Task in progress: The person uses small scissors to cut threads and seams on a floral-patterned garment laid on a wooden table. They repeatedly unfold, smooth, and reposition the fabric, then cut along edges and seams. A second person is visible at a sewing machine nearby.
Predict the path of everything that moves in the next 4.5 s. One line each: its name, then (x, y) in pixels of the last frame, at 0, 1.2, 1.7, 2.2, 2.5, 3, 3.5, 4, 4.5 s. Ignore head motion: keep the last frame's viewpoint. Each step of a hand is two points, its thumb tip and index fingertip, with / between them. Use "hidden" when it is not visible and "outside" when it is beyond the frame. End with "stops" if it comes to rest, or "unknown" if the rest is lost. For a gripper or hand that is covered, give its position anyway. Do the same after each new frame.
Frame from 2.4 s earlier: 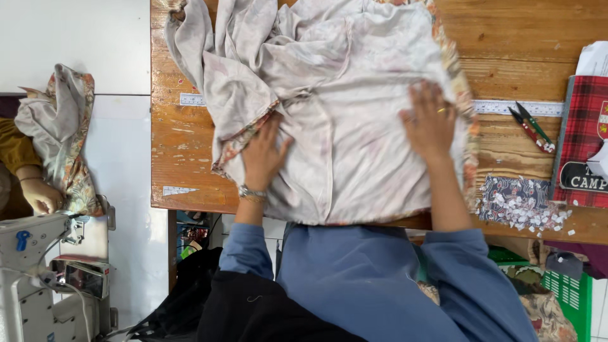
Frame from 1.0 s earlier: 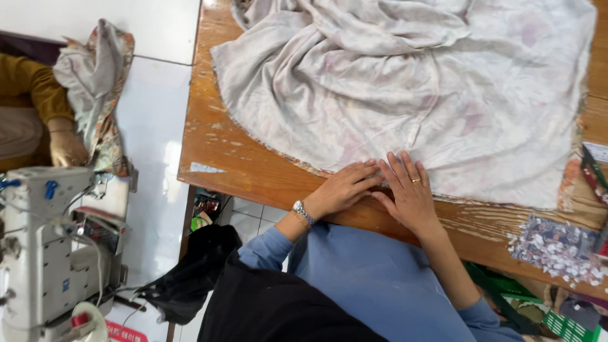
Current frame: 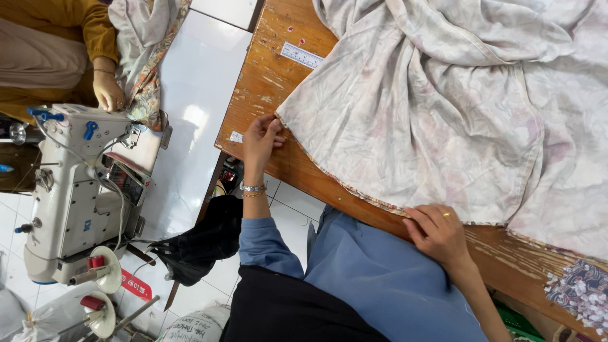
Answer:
inside-out floral garment: (465, 100) (494, 87) (486, 89) (498, 86) (511, 82) (521, 84) (524, 83) (521, 80) (505, 91)
left hand: (278, 122)/(275, 120) (376, 141)/(362, 126) (293, 102)/(274, 96) (355, 137)/(361, 146) (358, 131)/(368, 143) (375, 136)/(380, 148) (377, 129)/(383, 143) (397, 139)/(393, 150) (294, 76)/(295, 87)
right hand: (408, 219)/(407, 210) (425, 161)/(426, 153) (397, 157)/(404, 149) (379, 157)/(384, 149) (422, 142)/(411, 145) (448, 145)/(439, 157) (607, 192)/(586, 199) (573, 272)/(551, 278) (423, 193)/(452, 154)

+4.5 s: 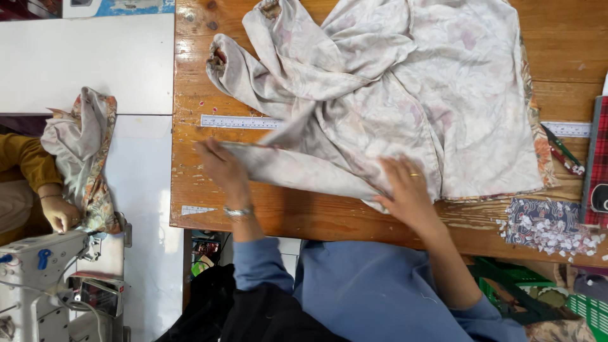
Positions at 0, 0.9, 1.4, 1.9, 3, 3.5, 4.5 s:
inside-out floral garment: (394, 92) (374, 102) (379, 98) (377, 97) (366, 105) (368, 106) (334, 116)
left hand: (212, 139)/(220, 147) (297, 184)/(288, 166) (347, 165)/(335, 136) (351, 172)/(352, 164) (344, 179)/(340, 159) (309, 195)/(309, 189) (378, 164)/(377, 161)
right hand: (370, 199)/(378, 157) (461, 187)/(457, 177) (362, 182)/(354, 157) (424, 173)/(423, 163) (529, 122)/(545, 111) (518, 185)/(519, 176) (558, 136)/(587, 103)

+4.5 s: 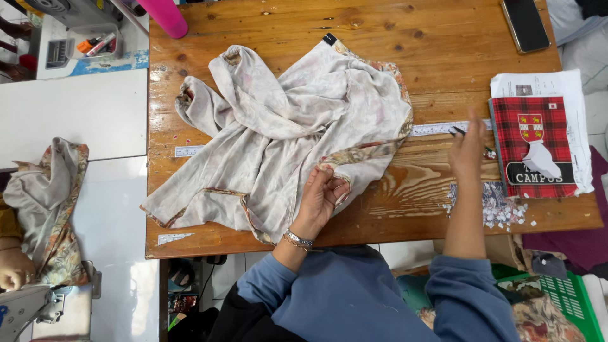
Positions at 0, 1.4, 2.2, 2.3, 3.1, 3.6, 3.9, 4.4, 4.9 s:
small green and red thread snips: (478, 144) (399, 177) (388, 190) (421, 183) (375, 188) (375, 190) (379, 188) (410, 197) (416, 187)
left hand: (330, 173)/(329, 170) (360, 191)/(360, 189) (359, 190)/(358, 194) (357, 191)/(358, 191) (353, 190)/(353, 191) (359, 193)/(360, 192) (359, 193)/(361, 192) (355, 191)/(356, 192) (356, 194)/(356, 189)
right hand: (456, 138)/(465, 112) (382, 169)/(383, 175) (368, 187)/(369, 183) (375, 189)/(378, 176) (370, 196)/(371, 179) (370, 196)/(370, 182) (374, 192)/(376, 180) (382, 191)/(384, 185) (394, 181)/(390, 172)

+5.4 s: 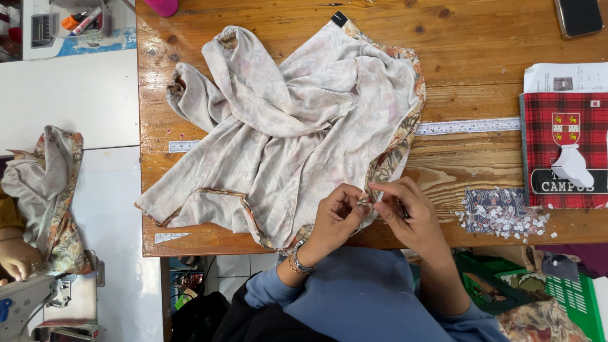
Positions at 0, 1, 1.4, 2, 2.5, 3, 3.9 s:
small green and red thread snips: (403, 210) (391, 211) (393, 211) (406, 211) (457, 253) (437, 258) (461, 224)
left hand: (363, 207)/(364, 199) (363, 205)/(370, 199) (363, 205)/(369, 200) (366, 211)/(371, 203) (348, 214)/(346, 215) (388, 239)/(385, 230) (364, 207)/(360, 206)
right hand: (374, 204)/(375, 183) (381, 212)/(380, 196) (381, 210)/(382, 197) (376, 227)/(385, 183) (413, 216)/(422, 219) (400, 218)/(409, 224) (443, 227)/(426, 225)

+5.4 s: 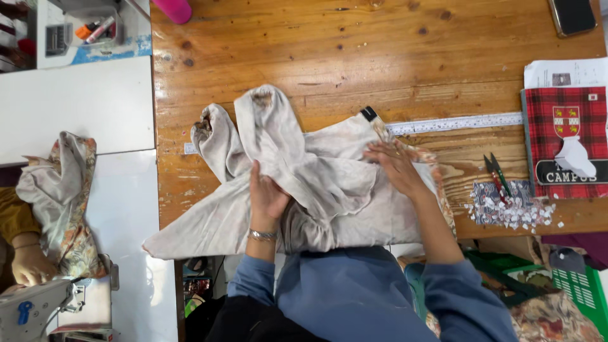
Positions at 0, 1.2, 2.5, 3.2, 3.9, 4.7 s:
inside-out floral garment: (313, 190) (325, 143) (333, 166) (326, 167) (324, 157) (331, 162)
left hand: (254, 168)/(275, 158) (326, 107)/(332, 84) (377, 158)/(386, 153) (373, 125)/(375, 127) (378, 142)/(376, 133) (372, 155)/(371, 155)
right hand: (380, 155)/(366, 152) (381, 84)/(384, 63) (406, 117)/(405, 113) (411, 134)/(404, 127) (383, 139)/(392, 114) (496, 162)/(498, 161)

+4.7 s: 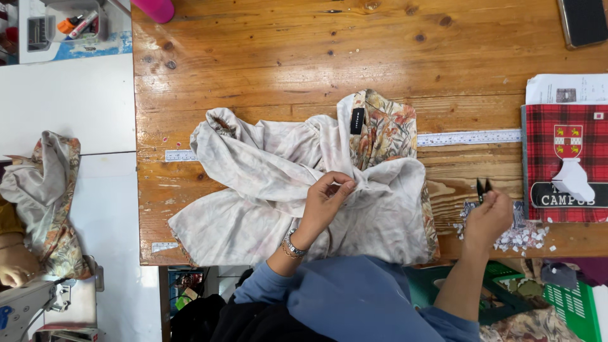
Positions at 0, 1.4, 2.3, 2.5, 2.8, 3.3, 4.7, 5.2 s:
inside-out floral garment: (309, 190) (293, 192) (292, 193) (288, 195) (290, 189) (290, 189) (304, 182) (303, 185)
small green and red thread snips: (485, 195) (373, 190) (376, 191) (397, 180) (370, 207) (363, 206) (469, 150) (469, 150)
left hand: (352, 184)/(352, 184) (354, 183)/(355, 181) (355, 183)/(359, 182) (325, 183)/(326, 173) (337, 213)/(334, 208) (339, 212)/(336, 207) (305, 189)/(294, 171) (302, 206)/(289, 199)
right hand: (486, 188)/(488, 187) (364, 198)/(383, 187) (367, 198)/(386, 183) (382, 196)/(389, 172) (366, 218)/(364, 201) (370, 208)/(367, 198) (350, 217)/(344, 189) (405, 203)/(401, 195)

